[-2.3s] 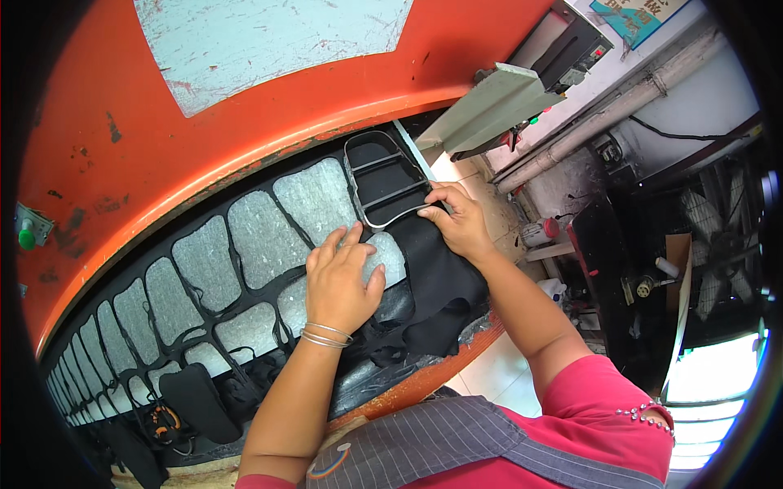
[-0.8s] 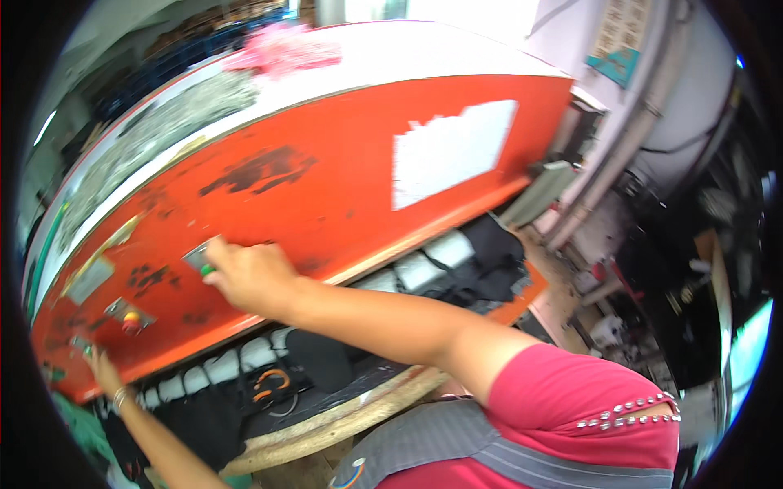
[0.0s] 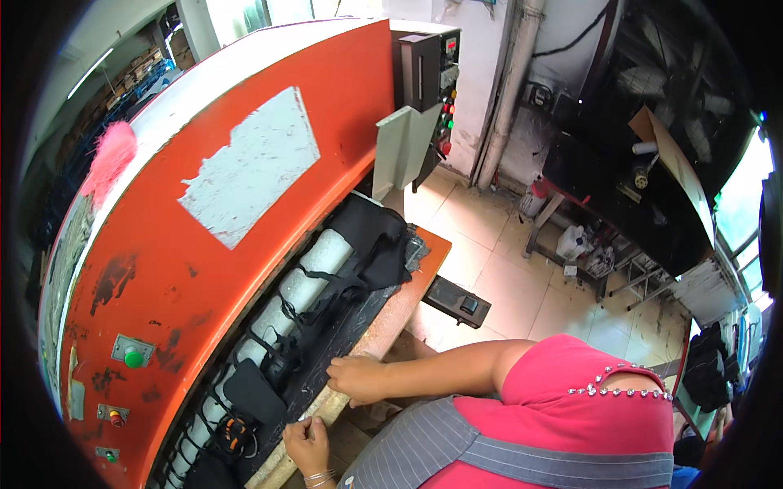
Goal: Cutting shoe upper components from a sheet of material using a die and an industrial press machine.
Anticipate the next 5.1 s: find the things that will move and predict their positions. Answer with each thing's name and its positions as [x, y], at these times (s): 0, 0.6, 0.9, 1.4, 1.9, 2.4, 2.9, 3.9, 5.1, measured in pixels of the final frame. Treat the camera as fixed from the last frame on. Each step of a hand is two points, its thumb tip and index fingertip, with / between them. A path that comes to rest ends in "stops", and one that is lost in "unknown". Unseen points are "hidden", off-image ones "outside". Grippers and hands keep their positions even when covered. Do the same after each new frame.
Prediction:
metal cutting die: hidden [359, 236] [371, 243] [363, 242] [364, 224] [362, 221] [359, 233] [384, 217] [424, 260]
left hand: [317, 423]/[310, 424] [373, 289]/[368, 282] [392, 281]/[385, 281] [388, 285]/[382, 281] [399, 259]/[392, 263] [402, 254]/[398, 256] [392, 267]/[392, 267] [364, 238]/[335, 242] [364, 253]/[337, 255]
right hand: [357, 405]/[340, 388] [380, 267]/[377, 258] [394, 272]/[396, 268] [389, 278]/[381, 256] [406, 261]/[388, 237] [408, 248]/[391, 239] [403, 260]/[385, 249] [404, 255]/[384, 239] [426, 298]/[426, 289]

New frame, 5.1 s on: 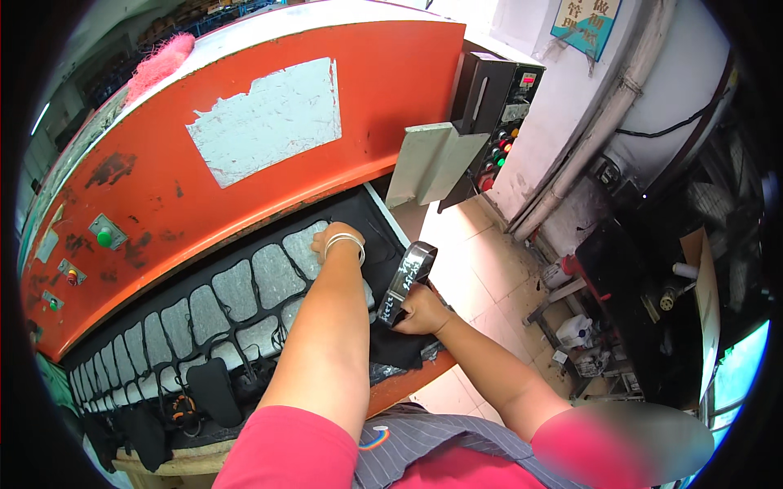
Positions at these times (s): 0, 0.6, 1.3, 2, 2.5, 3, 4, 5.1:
metal cutting die: [406, 284] [403, 283] [318, 371] [276, 400] stops
stack of black fabric pieces: [367, 242] [303, 255] [216, 414] [225, 400] [257, 390] [147, 415] [171, 447] [155, 430]
fanned pile of black fabric pieces: [147, 434] [147, 434] [147, 434] [147, 434] [147, 434] [155, 425] [134, 451] hidden
left hand: [358, 248]/[333, 238] [295, 260]/[293, 238] [204, 429]/[190, 397] [181, 449]/[179, 441] [138, 443]/[137, 440] [144, 415]/[142, 416] [158, 464]/[156, 454] [157, 448]/[144, 425]
right hand: [390, 321]/[395, 312] [387, 325]/[390, 308] [360, 403]/[332, 384] [234, 399]/[223, 389] [245, 387]/[251, 382] [141, 411]/[148, 404] [178, 454]/[150, 421] [166, 444]/[152, 421]

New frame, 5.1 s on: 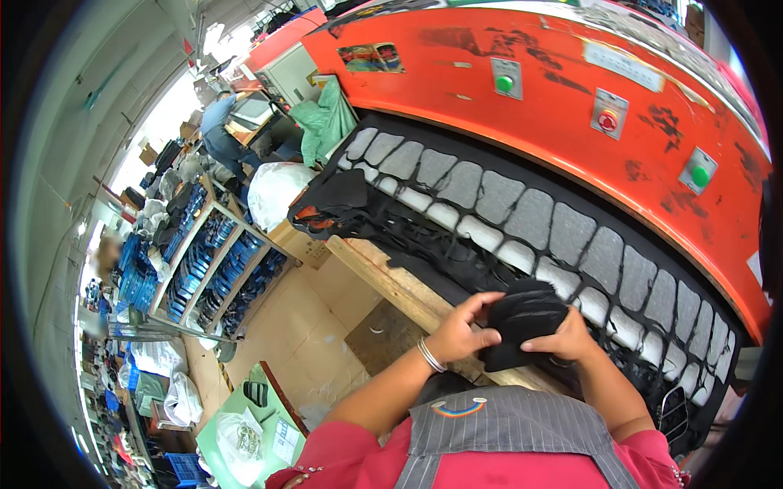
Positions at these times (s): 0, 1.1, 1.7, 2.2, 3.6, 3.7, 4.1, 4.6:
stack of black fabric pieces: [524, 324] [371, 189] [338, 217] [334, 205] [370, 212] [367, 215] [297, 242] [347, 329]
left hand: [500, 338]/[502, 298] [351, 184]/[351, 195] [312, 237]/[317, 212] [335, 237]/[324, 202] [334, 228]/[373, 201] [364, 263]/[377, 220] [307, 240]/[343, 217] [330, 342]/[355, 317]
right hand: [526, 350]/[524, 310] [374, 175]/[375, 185] [346, 235]/[344, 207] [346, 233]/[342, 194] [373, 242]/[398, 195] [356, 234]/[381, 186] [293, 261]/[304, 214] [335, 305]/[329, 267]

